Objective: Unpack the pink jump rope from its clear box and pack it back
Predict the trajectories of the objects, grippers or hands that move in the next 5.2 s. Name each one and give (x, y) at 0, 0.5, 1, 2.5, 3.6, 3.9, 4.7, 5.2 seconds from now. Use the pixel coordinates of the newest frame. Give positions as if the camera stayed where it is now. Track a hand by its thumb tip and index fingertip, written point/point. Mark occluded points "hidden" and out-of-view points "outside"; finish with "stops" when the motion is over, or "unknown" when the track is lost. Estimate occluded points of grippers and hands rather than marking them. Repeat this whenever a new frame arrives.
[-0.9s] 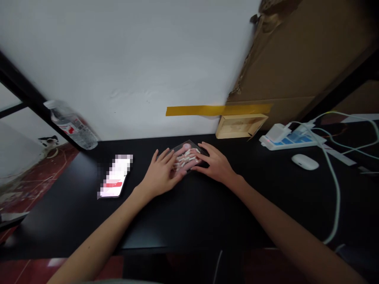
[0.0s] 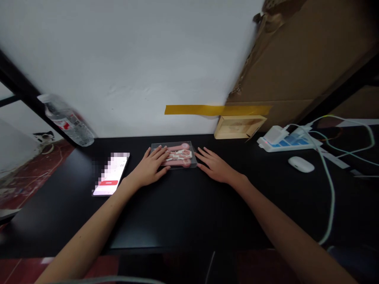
clear plastic box: (174, 155) (173, 156) (174, 157) (173, 158) (167, 154) (168, 154) (172, 144) (179, 139)
pink beaded jump rope: (175, 155) (174, 156) (174, 157) (191, 158) (204, 156) (202, 155) (200, 163) (184, 164)
right hand: (197, 165)/(192, 154) (192, 171)/(193, 152) (198, 164)/(196, 149) (212, 163)/(205, 151) (211, 167)/(202, 149) (195, 167)/(191, 150) (197, 173)/(190, 158) (178, 175)/(172, 159)

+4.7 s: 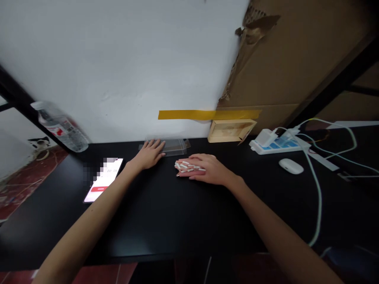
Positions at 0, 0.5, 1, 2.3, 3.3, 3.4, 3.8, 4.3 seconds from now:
pink beaded jump rope: (193, 166) (177, 167) (176, 167) (177, 164) (176, 160) (176, 163) (172, 168) (173, 169)
left hand: (163, 153)/(165, 142) (164, 158)/(170, 151) (167, 174)/(170, 159) (166, 169)/(172, 157) (169, 154)/(188, 163) (169, 152)/(189, 161) (172, 164)/(185, 167) (172, 167)/(187, 168)
right hand: (190, 177)/(183, 162) (171, 179)/(166, 163) (182, 179)/(179, 157) (194, 156)/(185, 143) (172, 139)/(165, 135) (171, 142)/(164, 140) (171, 136)/(158, 145) (172, 135)/(157, 145)

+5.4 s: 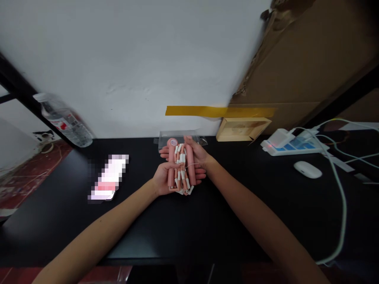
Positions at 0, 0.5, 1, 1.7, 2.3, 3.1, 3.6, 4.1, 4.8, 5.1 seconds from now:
pink beaded jump rope: (181, 166) (182, 166) (182, 168) (183, 167) (183, 167) (175, 147) (187, 167) (182, 168) (183, 169) (184, 170)
left hand: (180, 165)/(200, 168) (180, 167)/(200, 167) (183, 169)/(201, 171) (180, 170)/(202, 168) (179, 169)/(202, 168) (178, 161)/(174, 151) (194, 180)/(186, 159) (179, 175)/(179, 156) (180, 180)/(178, 157) (182, 178)/(182, 160)
right hand: (181, 134)/(165, 148) (188, 130)/(166, 148) (191, 130)/(164, 146) (190, 132)/(163, 145) (190, 131)/(164, 143) (207, 132)/(195, 132) (191, 171)/(187, 153) (189, 174)/(185, 158) (185, 180)/(183, 159) (185, 184)/(185, 159)

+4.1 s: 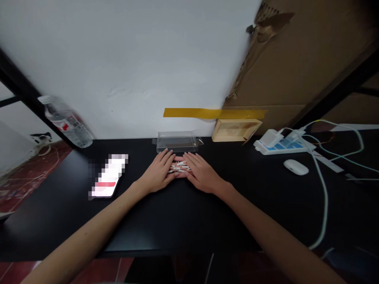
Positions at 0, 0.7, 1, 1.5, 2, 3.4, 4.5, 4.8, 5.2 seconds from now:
clear plastic box: (177, 142) (177, 142) (177, 142) (177, 142) (172, 149) (169, 160) stops
pink beaded jump rope: (179, 166) (180, 168) (181, 169) (184, 169) (201, 167) (207, 162) (209, 160) (204, 163) (202, 162)
left hand: (176, 173)/(176, 155) (177, 178)/(175, 156) (179, 176)/(179, 159) (166, 159)/(168, 148) (165, 156)/(162, 142) (157, 170)/(164, 155) (174, 174)/(173, 148) (175, 177)/(175, 149) (177, 177)/(176, 150)
right hand: (186, 172)/(182, 157) (182, 178)/(180, 159) (182, 181)/(182, 158) (180, 181)/(177, 161) (198, 176)/(195, 158) (201, 170)/(199, 154) (205, 170)/(203, 151) (201, 173)/(197, 155) (199, 165)/(193, 153)

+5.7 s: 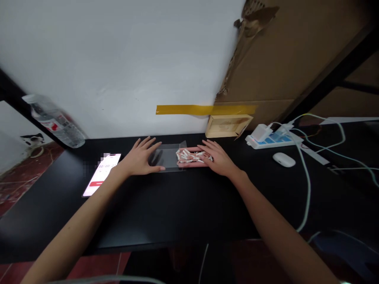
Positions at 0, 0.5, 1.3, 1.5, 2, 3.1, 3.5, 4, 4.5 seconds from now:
pink beaded jump rope: (195, 157) (189, 157) (188, 156) (188, 155) (188, 156) (187, 158) (184, 158) (182, 160) (176, 160)
right hand: (200, 156)/(196, 145) (196, 154)/(189, 147) (190, 160)/(182, 147) (191, 160)/(182, 148) (192, 160)/(178, 151) (202, 144)/(199, 139) (196, 149)/(191, 143) (197, 149)/(190, 141) (194, 174)/(191, 147)

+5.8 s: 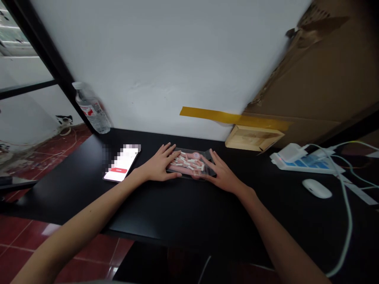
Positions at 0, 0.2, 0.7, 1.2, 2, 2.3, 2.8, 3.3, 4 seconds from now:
right hand: (200, 176)/(200, 155) (199, 176)/(200, 155) (210, 178)/(207, 160) (203, 174)/(209, 149) (209, 166)/(203, 157) (215, 165)/(210, 156) (208, 168)/(204, 162) (206, 164)/(207, 149) (199, 174)/(199, 154)

